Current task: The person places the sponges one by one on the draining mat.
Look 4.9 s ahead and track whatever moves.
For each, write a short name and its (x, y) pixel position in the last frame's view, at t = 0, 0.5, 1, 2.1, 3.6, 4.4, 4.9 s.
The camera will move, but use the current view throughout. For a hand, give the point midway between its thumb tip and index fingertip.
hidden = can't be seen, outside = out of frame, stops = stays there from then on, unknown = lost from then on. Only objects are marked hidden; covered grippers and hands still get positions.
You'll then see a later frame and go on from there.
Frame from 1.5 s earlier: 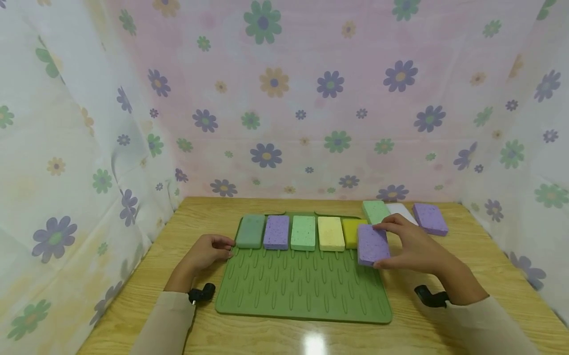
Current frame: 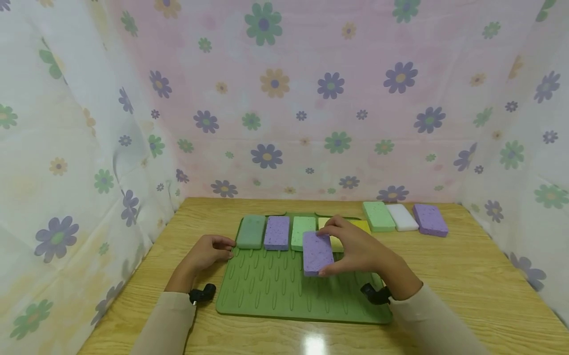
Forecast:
purple sponge: (317, 253) (301, 258) (282, 262) (248, 269) (237, 272) stops
right hand: (322, 255) (304, 261) (286, 263) (252, 270) (241, 273) stops

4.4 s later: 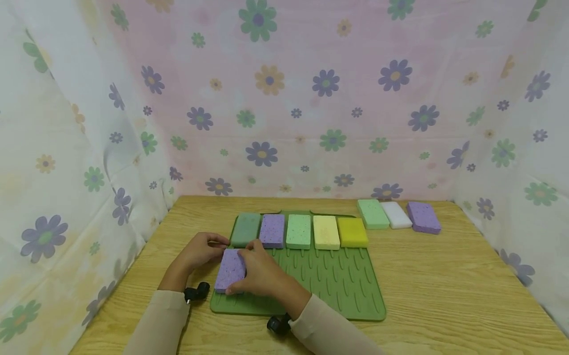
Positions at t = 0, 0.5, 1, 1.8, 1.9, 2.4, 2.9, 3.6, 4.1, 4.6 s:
purple sponge: (423, 217) (423, 217) (423, 217) (423, 217) (423, 217) (423, 217) (423, 217) (421, 215) (423, 218) (423, 235)
right hand: (235, 271) (237, 270) (264, 258) (318, 234) (322, 232) (361, 216) (400, 206) (424, 215) (429, 221) (431, 231)

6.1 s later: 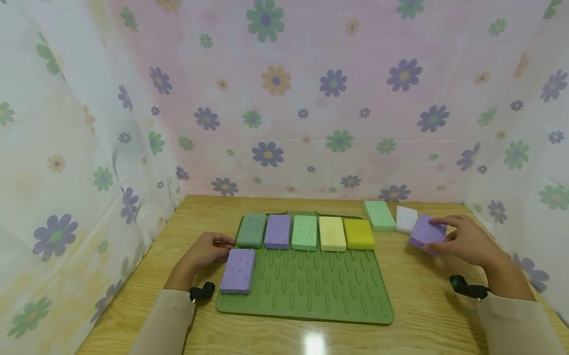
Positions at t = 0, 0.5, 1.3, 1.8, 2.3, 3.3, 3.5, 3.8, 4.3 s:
purple sponge: (428, 234) (412, 231) (385, 234) (367, 238) (349, 243) (315, 252) (309, 254) (300, 256) (289, 260)
right hand: (433, 234) (418, 233) (390, 239) (372, 242) (354, 249) (320, 259) (313, 261) (304, 263) (292, 267)

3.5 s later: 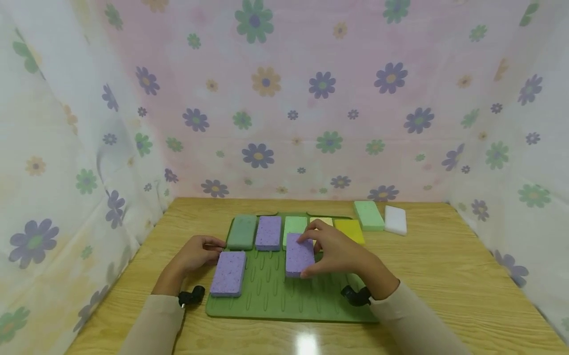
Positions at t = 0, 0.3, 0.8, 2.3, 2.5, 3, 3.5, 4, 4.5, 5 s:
purple sponge: (300, 255) (291, 257) (280, 262) (262, 271) stops
right hand: (304, 261) (295, 264) (283, 268) (265, 277) (265, 278) (264, 279) (263, 278) (263, 275) (276, 268) (298, 263)

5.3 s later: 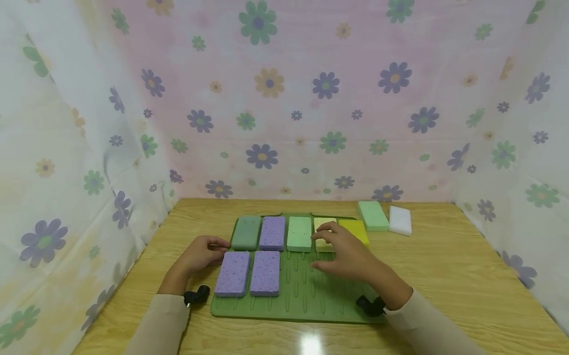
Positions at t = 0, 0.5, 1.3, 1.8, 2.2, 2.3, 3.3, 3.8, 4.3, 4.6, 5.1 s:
white sponge: (400, 220) (400, 220) (400, 220) (400, 220) (401, 222) (401, 224) (409, 234) (409, 235) (408, 233) (406, 229) (401, 227)
right hand: (316, 254) (348, 233) (392, 221) (398, 225) (401, 227) (402, 227) (409, 233) (410, 238) (409, 236) (407, 233) (402, 230)

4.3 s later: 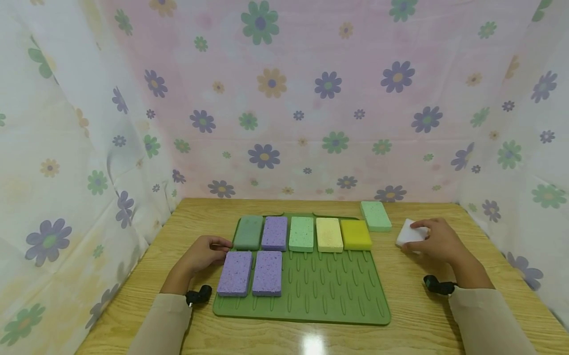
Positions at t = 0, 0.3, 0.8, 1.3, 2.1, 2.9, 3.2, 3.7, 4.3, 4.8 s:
white sponge: (411, 234) (409, 230) (404, 227) (395, 226) (381, 228) (358, 238) (345, 243) (330, 249) (314, 259) (306, 267)
right hand: (412, 237) (410, 234) (405, 231) (396, 231) (382, 234) (359, 244) (347, 250) (332, 257) (316, 267) (308, 273)

